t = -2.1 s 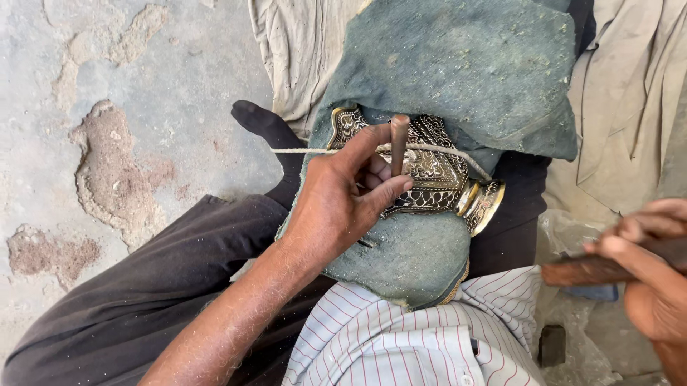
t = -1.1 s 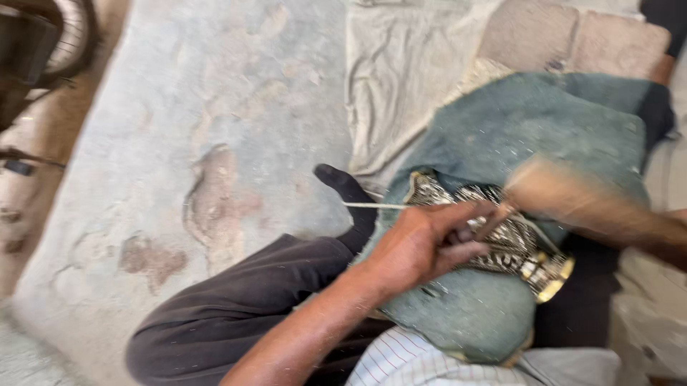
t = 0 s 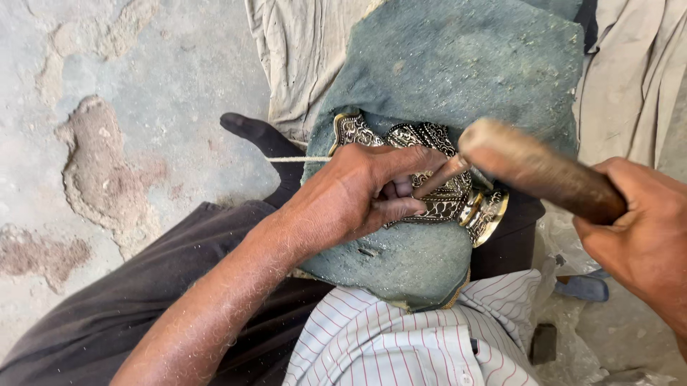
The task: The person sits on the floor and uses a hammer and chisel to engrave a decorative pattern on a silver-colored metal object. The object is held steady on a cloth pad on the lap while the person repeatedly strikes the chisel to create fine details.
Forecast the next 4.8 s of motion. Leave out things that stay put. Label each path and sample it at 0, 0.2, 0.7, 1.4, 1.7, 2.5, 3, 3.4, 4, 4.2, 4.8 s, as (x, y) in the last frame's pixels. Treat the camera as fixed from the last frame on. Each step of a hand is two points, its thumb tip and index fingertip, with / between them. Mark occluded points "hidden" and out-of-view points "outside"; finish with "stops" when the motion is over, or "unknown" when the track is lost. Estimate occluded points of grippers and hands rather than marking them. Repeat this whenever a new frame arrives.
metal engraving chisel: (438, 179) (441, 182) (445, 185) (448, 190) (451, 190) (464, 185) (462, 178) (449, 173) (441, 174) (446, 167) (451, 174)
wooden mallet stick: (544, 172) (545, 170) (563, 179) (616, 170) (647, 214) (645, 235) (656, 196) (633, 186) (572, 153) (670, 149) (641, 145)
left hand: (423, 213)/(445, 156) (427, 214)/(453, 158) (426, 221)/(457, 166) (430, 219)/(463, 166) (432, 219)/(471, 169) (439, 214)/(483, 173) (438, 212)/(467, 168) (434, 210)/(462, 160) (428, 208)/(453, 154) (424, 207)/(446, 152) (431, 208)/(470, 159)
right hand: (577, 213)/(580, 198) (577, 219)/(572, 202) (573, 230)/(577, 219) (586, 230)/(598, 222) (587, 217)/(601, 211) (588, 223)/(633, 214) (603, 208)/(646, 178) (566, 225)/(587, 205) (597, 203)/(597, 172) (594, 188)/(614, 154) (605, 212)/(614, 183)

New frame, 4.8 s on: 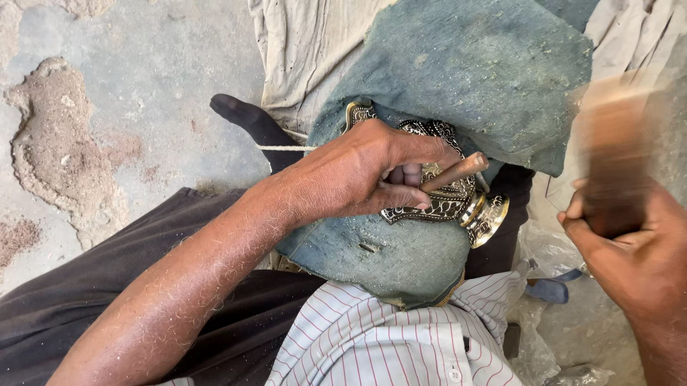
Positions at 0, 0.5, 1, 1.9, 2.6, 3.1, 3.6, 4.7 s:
metal engraving chisel: (451, 175) (458, 179) (461, 186) (464, 194) (467, 200) (475, 184) (456, 164) (455, 172)
wooden mallet stick: (616, 161) (645, 205) (561, 199) (566, 205) (658, 218) (658, 239) (634, 239) (629, 260)
left hand: (428, 207)/(470, 161) (432, 211)/(475, 162) (432, 216)/(479, 167) (433, 219)/(488, 179) (434, 219)/(495, 179) (438, 210)/(488, 165) (435, 200)/(469, 146) (430, 211)/(473, 158)
right hand: (579, 220)/(590, 194) (574, 219)/(587, 208) (574, 242)/(576, 221) (564, 237)/(579, 219) (578, 235)/(590, 237) (570, 237)/(595, 232) (589, 243)/(623, 225) (567, 251)/(582, 235)

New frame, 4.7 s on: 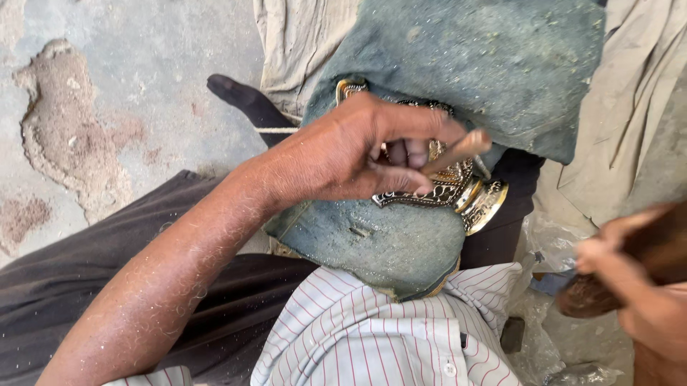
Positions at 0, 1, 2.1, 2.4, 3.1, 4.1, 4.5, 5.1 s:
metal engraving chisel: (453, 155) (450, 166) (434, 149) (444, 148) (464, 188) (429, 129) (425, 131) (423, 129)
wooden mallet stick: (642, 255) (593, 203) (623, 208) (629, 232) (615, 265) (641, 202) (652, 79) (639, 171)
left hand: (426, 197)/(472, 141) (418, 196)/(464, 148) (410, 188)/(433, 135) (428, 188)/(464, 131) (436, 209)/(492, 175) (417, 171)/(430, 125) (416, 171)/(432, 124) (412, 168)/(427, 115)
right hand: (576, 244)/(593, 228) (559, 286)/(572, 269) (597, 185)/(613, 186) (578, 225)/(589, 229) (549, 238)/(576, 233) (585, 211)/(617, 186) (625, 167)/(638, 144) (617, 168)/(622, 151)

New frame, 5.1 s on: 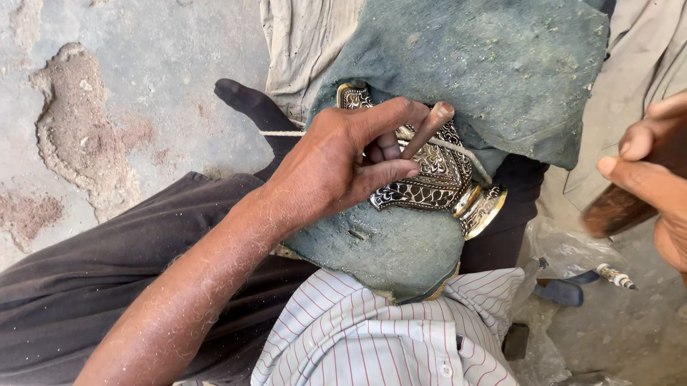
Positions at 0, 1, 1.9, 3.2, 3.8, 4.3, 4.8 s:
metal engraving chisel: (424, 134) (462, 163) (478, 174) (481, 192) (477, 200) (485, 201) (482, 208)
wooden mallet stick: (649, 177) (608, 176) (670, 235) (661, 270) (592, 234) (635, 249) (577, 257)
left hand: (413, 172)/(428, 120) (440, 195)/(470, 144) (446, 205)/(496, 149) (442, 218)/(504, 180) (439, 218)/(506, 190) (451, 220)/(523, 190) (437, 219)/(499, 195)
right hand: (626, 174)/(631, 156) (604, 256)/(623, 229) (583, 255)/(608, 230) (579, 255)/(616, 248) (580, 264)/(597, 257) (564, 263)/(585, 259) (529, 273)/(549, 268)

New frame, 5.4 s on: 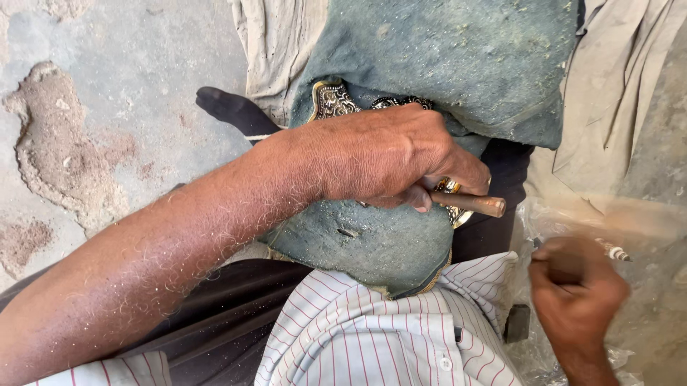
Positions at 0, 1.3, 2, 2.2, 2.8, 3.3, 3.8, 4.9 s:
metal engraving chisel: (466, 202) (459, 196) (414, 127) (429, 130) (457, 163) (443, 135) (440, 141) (446, 142)
wooden mallet stick: (596, 238) (560, 219) (598, 253) (625, 215) (622, 152) (613, 228) (628, 153) (550, 108)
left hand: (424, 211)/(490, 189) (420, 212)/(474, 184) (414, 170)/(423, 114) (428, 170)/(432, 124) (440, 192)/(468, 145) (439, 176)/(448, 133) (430, 179)/(450, 123) (434, 174)/(453, 120)
right hand: (534, 253)/(543, 247) (524, 256)/(550, 243) (508, 248)/(522, 238) (576, 223)/(602, 209) (573, 197)/(589, 183) (569, 211)/(600, 201) (578, 179)/(594, 157) (568, 188)/(575, 170)

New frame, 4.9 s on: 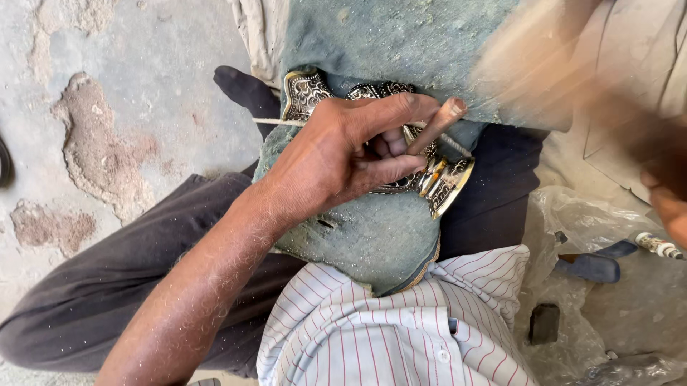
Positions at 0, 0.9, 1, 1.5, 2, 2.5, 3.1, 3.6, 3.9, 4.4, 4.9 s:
metal engraving chisel: (434, 129) (439, 139) (440, 138) (441, 142) (397, 108) (415, 121) (421, 113) (426, 117) (428, 121) (432, 121) (425, 120)
wooden mallet stick: (585, 86) (585, 132) (679, 119) (685, 151) (686, 46) (557, 84) (665, 73) (559, 61) (586, 64) (664, 74) (680, 97)
left hand: (423, 163)/(440, 105) (420, 172)/(441, 112) (423, 172)/(445, 113) (425, 171)/(447, 115) (417, 151)/(392, 121) (420, 161)/(419, 109) (418, 154)/(425, 95) (417, 159)/(429, 93) (421, 159)/(433, 96) (424, 162)/(439, 97) (424, 158)/(430, 109)
right hand: (606, 175)/(615, 155) (613, 148)/(624, 170) (611, 159)/(629, 167) (628, 178)/(649, 180) (634, 129)/(658, 130) (626, 110)/(641, 103) (621, 135)/(625, 124) (617, 131)/(598, 89) (624, 148)/(596, 109) (608, 137)/(603, 133) (620, 132)/(633, 90)

